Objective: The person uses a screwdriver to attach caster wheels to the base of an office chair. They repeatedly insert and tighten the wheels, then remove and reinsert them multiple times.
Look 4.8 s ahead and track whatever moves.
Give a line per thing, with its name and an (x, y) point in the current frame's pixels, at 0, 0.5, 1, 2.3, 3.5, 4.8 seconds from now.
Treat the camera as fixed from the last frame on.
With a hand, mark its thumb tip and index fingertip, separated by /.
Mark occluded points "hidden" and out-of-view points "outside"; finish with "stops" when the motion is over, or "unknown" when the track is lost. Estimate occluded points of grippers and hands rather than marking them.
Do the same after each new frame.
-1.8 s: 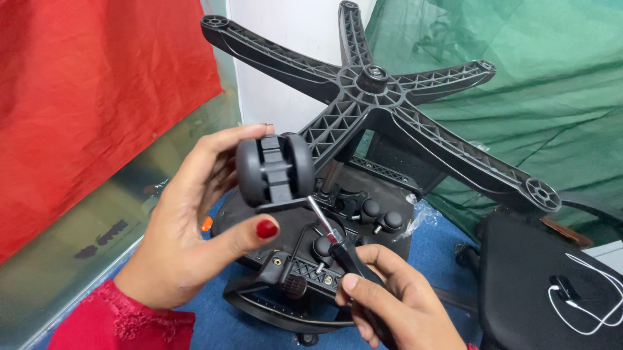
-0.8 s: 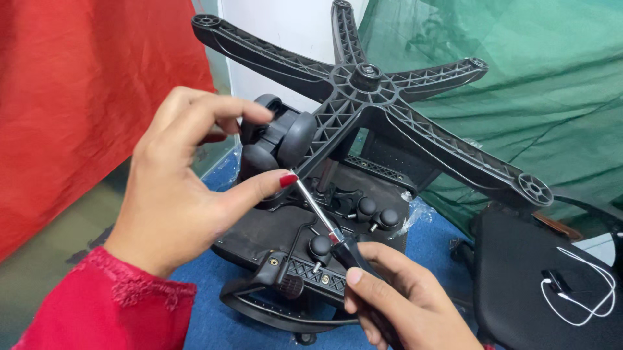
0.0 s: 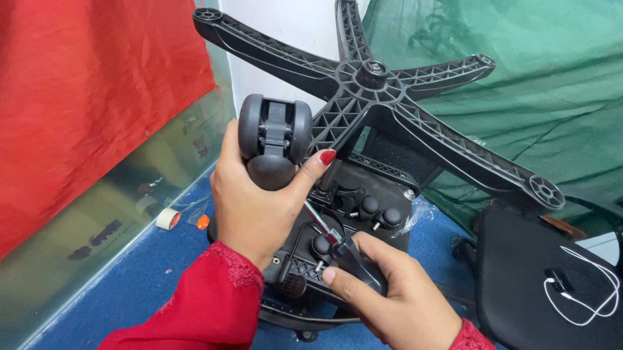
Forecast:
black-handled screwdriver: (343, 250) (337, 258) (341, 251) (341, 273) (337, 277) (325, 252)
black twin-wheel caster: (274, 139) (268, 148) (268, 153) (237, 165) (261, 175) (288, 140)
left hand: (326, 155)/(278, 138) (313, 168)/(281, 141) (305, 164)/(274, 148) (207, 194)/(182, 148) (251, 184)/(220, 201) (321, 154)/(285, 163)
right hand: (332, 277)/(333, 273) (322, 292)/(315, 280) (336, 277)/(334, 267) (328, 303)/(335, 321) (324, 305)/(326, 314) (308, 293)/(301, 279)

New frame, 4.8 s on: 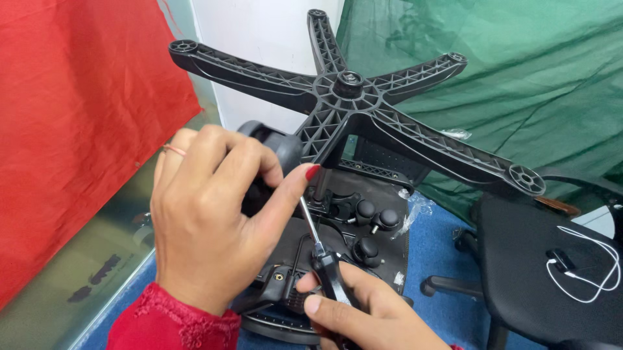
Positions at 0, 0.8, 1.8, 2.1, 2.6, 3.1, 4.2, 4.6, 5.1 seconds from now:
black-handled screwdriver: (323, 262) (326, 190) (312, 183) (319, 183) (341, 178) (350, 176) (360, 169) stops
black twin-wheel caster: (268, 160) (242, 188) (242, 178) (250, 199) (269, 167) (244, 202) (277, 173) (224, 193) (262, 162)
left hand: (301, 170)/(267, 183) (201, 170)/(190, 160) (242, 145)/(215, 136) (232, 204)/(206, 185) (304, 153)/(282, 129) (262, 221)/(256, 212) (303, 183)/(293, 130) (203, 176)/(187, 148) (295, 152)/(268, 126)
right hand: (311, 306)/(303, 292) (295, 236)/(293, 204) (301, 204)/(284, 191) (309, 198)/(290, 186) (329, 191)/(313, 181) (340, 191)/(322, 176) (348, 182)/(334, 174) stops

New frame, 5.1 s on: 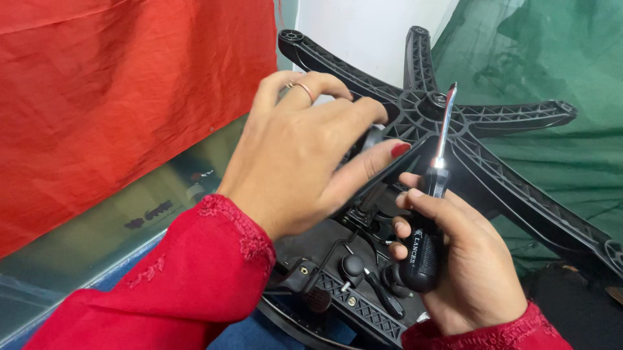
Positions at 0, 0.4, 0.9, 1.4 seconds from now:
black-handled screwdriver: (434, 185) (435, 184) (429, 180) (421, 183)
black twin-wheel caster: (360, 148) (337, 165) (370, 143) (341, 162)
left hand: (395, 147)/(375, 118) (341, 162)/(329, 150) (407, 149)/(382, 110) (351, 185)/(329, 180)
right hand: (421, 195)/(405, 183) (421, 194)/(404, 180) (417, 190)/(402, 182) (410, 195)/(392, 181)

